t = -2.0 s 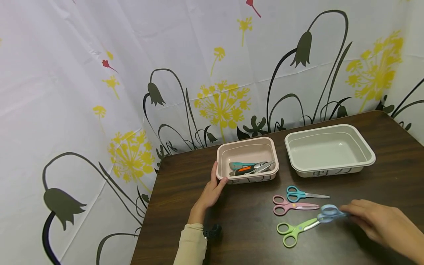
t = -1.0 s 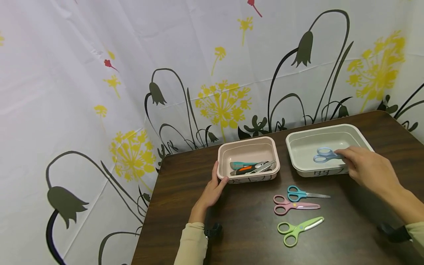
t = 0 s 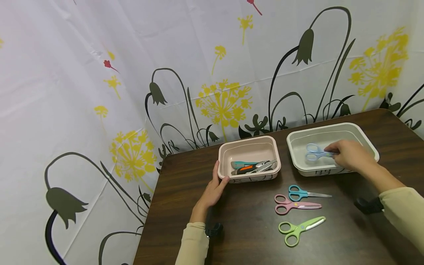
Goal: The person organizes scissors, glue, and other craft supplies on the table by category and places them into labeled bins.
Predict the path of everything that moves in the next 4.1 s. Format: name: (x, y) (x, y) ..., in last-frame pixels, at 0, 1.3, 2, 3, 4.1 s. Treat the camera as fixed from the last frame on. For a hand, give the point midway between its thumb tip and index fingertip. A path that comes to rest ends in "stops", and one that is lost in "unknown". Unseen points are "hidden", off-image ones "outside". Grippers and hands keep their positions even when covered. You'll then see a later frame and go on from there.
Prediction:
green scissors: (300, 229) (300, 229) (300, 229) (300, 229) (308, 233)
right hand: (319, 153) (316, 150) (303, 164) (294, 222) (301, 228)

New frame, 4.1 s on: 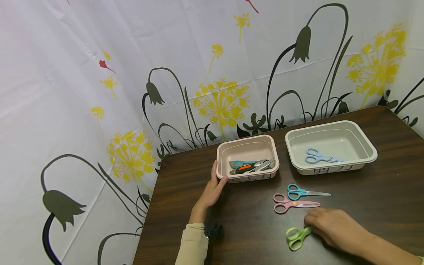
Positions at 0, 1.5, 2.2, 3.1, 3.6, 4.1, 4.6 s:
green scissors: (307, 232) (321, 156) (322, 160) (319, 162) stops
right hand: (300, 227) (319, 156) (318, 154) (317, 154) (312, 153) (296, 162) (285, 199)

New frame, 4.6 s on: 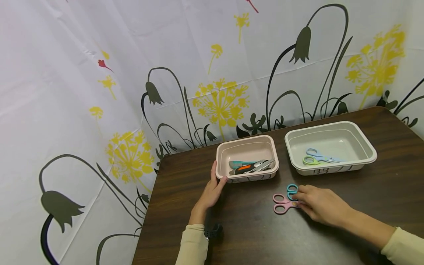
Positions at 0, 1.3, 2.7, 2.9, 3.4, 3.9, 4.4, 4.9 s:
pink scissors: (293, 204) (295, 206) (299, 227) (301, 219) (310, 183) (321, 162) (324, 157) (325, 153)
right hand: (285, 200) (287, 204) (292, 225) (295, 216) (304, 181) (315, 162) (320, 155) (320, 154)

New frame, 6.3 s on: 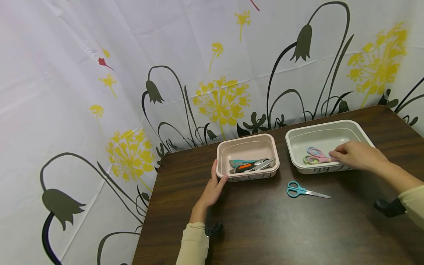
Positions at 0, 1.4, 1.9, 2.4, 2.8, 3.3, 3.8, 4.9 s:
teal scissors: (305, 191) (305, 191) (305, 192) (305, 195) (307, 200) (305, 216) (299, 237) (317, 163)
right hand: (319, 154) (296, 187) (298, 190) (300, 193) (303, 198) (299, 214) (294, 235) (313, 166)

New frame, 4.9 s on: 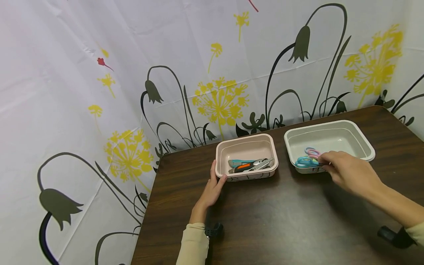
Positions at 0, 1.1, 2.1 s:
teal scissors: (315, 163) (322, 153) hidden
right hand: (312, 165) (320, 154) unknown

